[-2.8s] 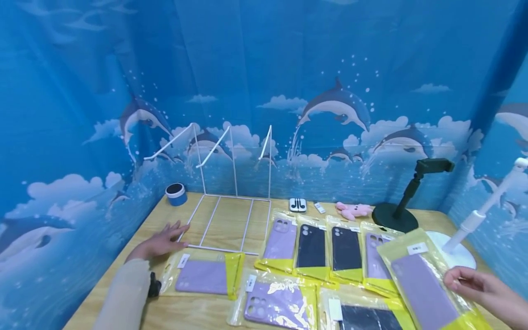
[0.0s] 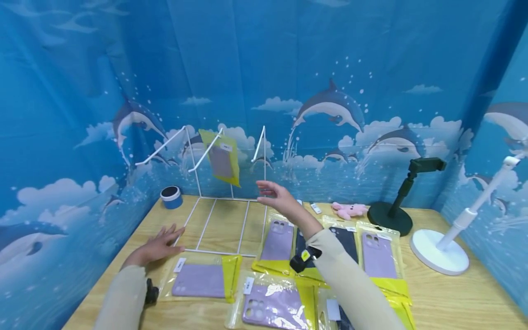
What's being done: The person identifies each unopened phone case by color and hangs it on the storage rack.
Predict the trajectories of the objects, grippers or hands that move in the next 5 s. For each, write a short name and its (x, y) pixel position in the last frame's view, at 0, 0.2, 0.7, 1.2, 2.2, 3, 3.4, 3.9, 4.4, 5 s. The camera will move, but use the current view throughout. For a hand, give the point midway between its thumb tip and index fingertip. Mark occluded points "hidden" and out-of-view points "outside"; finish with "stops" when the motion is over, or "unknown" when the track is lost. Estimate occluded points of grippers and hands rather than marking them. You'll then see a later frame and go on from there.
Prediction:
packaged purple phone case: (379, 256) (379, 256) (379, 256) (379, 256) (376, 247) (223, 234) (206, 217) (221, 182) (227, 178) (220, 173)
right hand: (257, 190) (284, 208) (349, 256) (392, 266) (388, 250) (245, 236) (228, 217) (233, 184) (244, 191) (311, 224)

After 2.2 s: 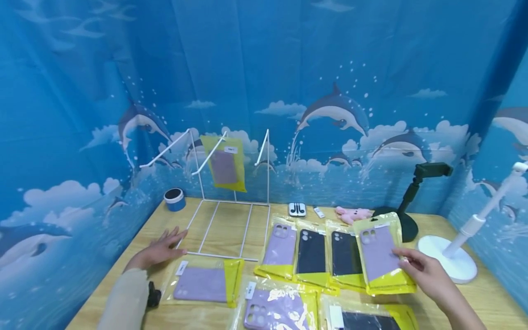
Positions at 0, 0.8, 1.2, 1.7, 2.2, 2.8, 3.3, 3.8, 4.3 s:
packaged purple phone case: (380, 253) (225, 238) (208, 220) (224, 185) (230, 181) (221, 176) stops
right hand: (393, 256) (248, 239) (231, 220) (236, 187) (247, 194) (314, 228) (361, 253) (354, 266) (359, 267)

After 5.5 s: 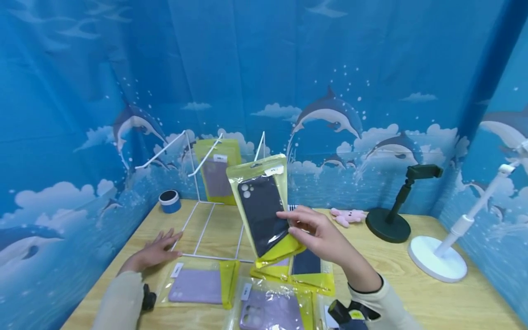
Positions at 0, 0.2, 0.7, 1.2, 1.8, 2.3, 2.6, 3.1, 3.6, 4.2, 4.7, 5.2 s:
packaged black phone case: (264, 214) (261, 211) (270, 194) (269, 172) (263, 166) (263, 166) (263, 166) (263, 166) (263, 166) (263, 166) (263, 166) hidden
packaged black phone case: (306, 258) (306, 258) (306, 258) (306, 258) (306, 258) (306, 258) (306, 258) (306, 258) (310, 248) (301, 234) (262, 220) (265, 195)
right hand: (283, 222) (282, 220) (280, 201) (277, 183) (301, 207) (331, 246) (330, 258) (323, 263) (327, 253) (321, 245) (289, 230) (285, 200)

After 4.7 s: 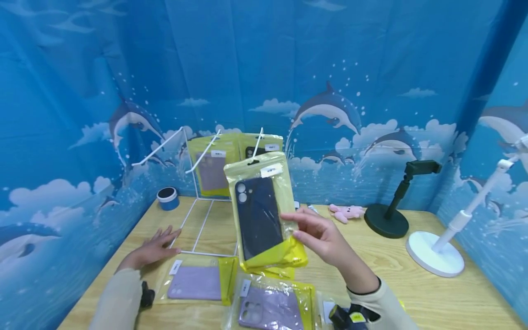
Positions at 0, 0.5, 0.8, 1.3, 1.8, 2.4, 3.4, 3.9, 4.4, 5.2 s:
packaged black phone case: (259, 216) (263, 192) (265, 178) (259, 171) stops
packaged purple phone case: (274, 244) (274, 244) (274, 244) (274, 244) (274, 244) (274, 243) (301, 247) (259, 271) (209, 225) (219, 186)
right hand: (288, 227) (284, 197) (284, 183) (291, 198) (302, 234) (289, 251) (316, 237) (278, 255) (237, 218) (233, 188)

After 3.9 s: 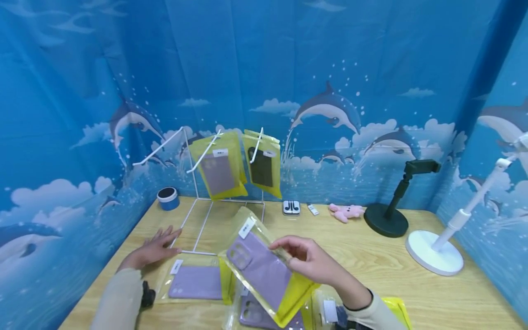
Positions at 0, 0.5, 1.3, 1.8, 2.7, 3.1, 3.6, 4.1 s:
packaged purple phone case: (261, 270) (211, 224) (221, 186) (221, 183) (215, 178) stops
packaged black phone case: (356, 316) (356, 316) (356, 316) (356, 316) (356, 316) (356, 316) (367, 320) (366, 315)
right hand: (278, 254) (238, 217) (234, 188) (243, 197) (318, 255) (351, 297) (356, 316) (356, 301)

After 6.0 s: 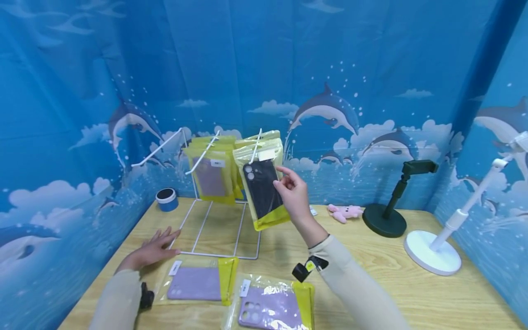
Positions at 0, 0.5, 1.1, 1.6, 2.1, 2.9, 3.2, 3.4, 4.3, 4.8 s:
packaged black phone case: (263, 187) (255, 179) (258, 176) stops
packaged purple phone case: (271, 308) (271, 308) (271, 308) (271, 308) (271, 308) (277, 302) (273, 248) (247, 223) (218, 199) (218, 192)
right hand: (274, 175) (279, 183) (298, 225) (286, 270) (273, 288) (286, 286) (287, 240) (267, 219) (233, 199) (233, 201)

